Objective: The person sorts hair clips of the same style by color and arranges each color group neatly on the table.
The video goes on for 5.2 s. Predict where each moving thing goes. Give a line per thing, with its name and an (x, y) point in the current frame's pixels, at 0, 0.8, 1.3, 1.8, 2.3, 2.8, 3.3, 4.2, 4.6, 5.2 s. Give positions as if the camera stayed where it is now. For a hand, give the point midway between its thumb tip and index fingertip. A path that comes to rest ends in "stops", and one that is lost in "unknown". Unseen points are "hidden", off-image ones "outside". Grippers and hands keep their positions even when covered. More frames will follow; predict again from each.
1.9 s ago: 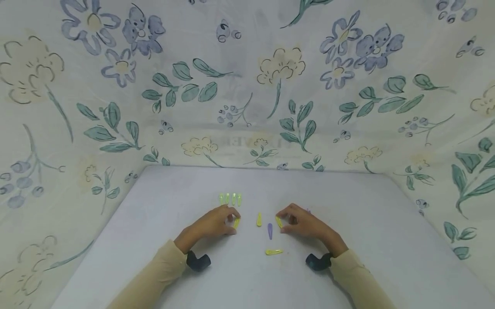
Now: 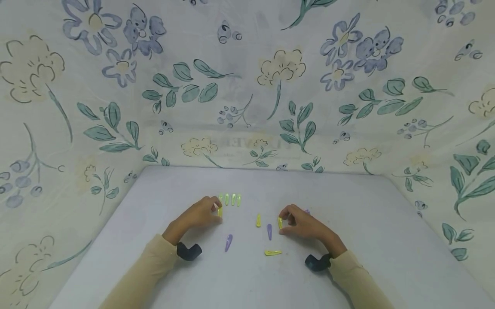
yellow hair clip: (280, 223) (280, 224) (280, 224) (276, 213) (250, 208) (230, 209) (227, 212) stops
right hand: (275, 225) (275, 225) (275, 225) (271, 216) (244, 210) (223, 211) (220, 214) (220, 216) (221, 215) (249, 210)

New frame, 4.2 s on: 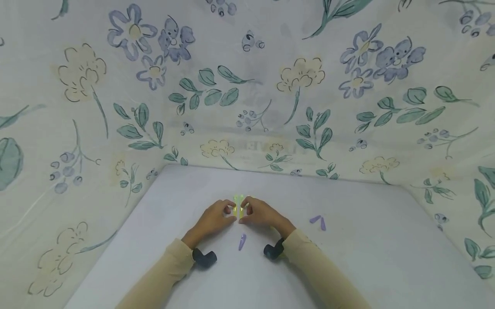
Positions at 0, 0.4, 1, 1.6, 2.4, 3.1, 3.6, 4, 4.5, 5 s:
yellow hair clip: (285, 254) (285, 254) (285, 254) (285, 254) (286, 256) (286, 259) (286, 252) (284, 246) (284, 227) (266, 211)
right hand: (235, 215) (236, 214) (264, 211) (282, 252) (280, 260) (281, 262) (281, 255) (280, 250) (278, 231) (260, 213)

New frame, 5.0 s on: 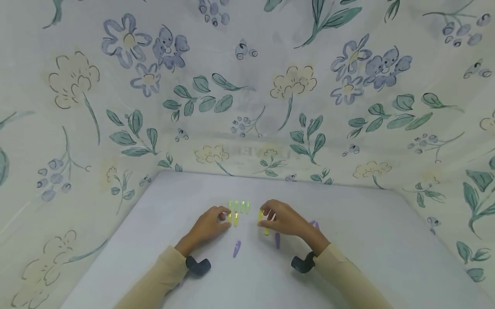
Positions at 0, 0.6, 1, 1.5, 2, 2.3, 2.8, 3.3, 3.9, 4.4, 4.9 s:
yellow hair clip: (261, 216) (245, 216) (242, 218) stops
right hand: (255, 219) (239, 219) (236, 220) (236, 221) (235, 223) (235, 223) (235, 223) (240, 217) (262, 233) stops

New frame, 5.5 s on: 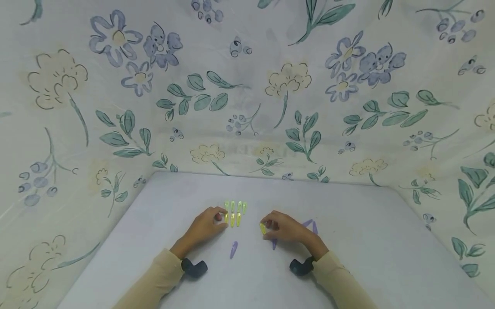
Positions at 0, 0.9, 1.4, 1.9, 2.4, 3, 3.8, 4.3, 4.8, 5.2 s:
yellow hair clip: (263, 228) (259, 218) (250, 215) (243, 215) stops
purple hair clip: (234, 249) (234, 249) (234, 249) (234, 249) (234, 249) (234, 245) (233, 245) (232, 244) (222, 232) (223, 232)
left hand: (222, 220) (221, 217) (220, 218) (220, 218) (220, 213) (228, 245) (228, 246) (227, 245) (218, 234) (218, 234)
right hand: (258, 231) (253, 221) (245, 217) (237, 217) (236, 218) (258, 224) (267, 241) stops

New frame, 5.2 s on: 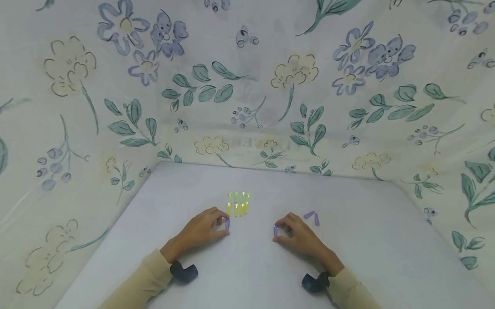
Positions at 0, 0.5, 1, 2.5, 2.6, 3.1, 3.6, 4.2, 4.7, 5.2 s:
purple hair clip: (275, 231) (275, 231) (276, 231) (275, 228) (273, 229) (265, 218) (247, 218) (238, 220) stops
right hand: (270, 233) (270, 233) (270, 233) (270, 230) (268, 229) (259, 221) (241, 218) (232, 222) stops

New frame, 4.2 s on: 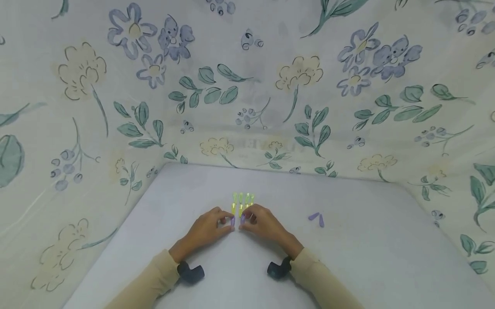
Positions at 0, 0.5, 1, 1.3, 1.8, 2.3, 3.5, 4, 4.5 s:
purple hair clip: (321, 221) (321, 221) (321, 221) (321, 221) (321, 221) (321, 221) (325, 223) (328, 227) (330, 227)
right hand: (237, 222) (235, 225) (235, 225) (234, 225) (235, 225) (239, 216) (321, 224) (326, 226) (328, 227)

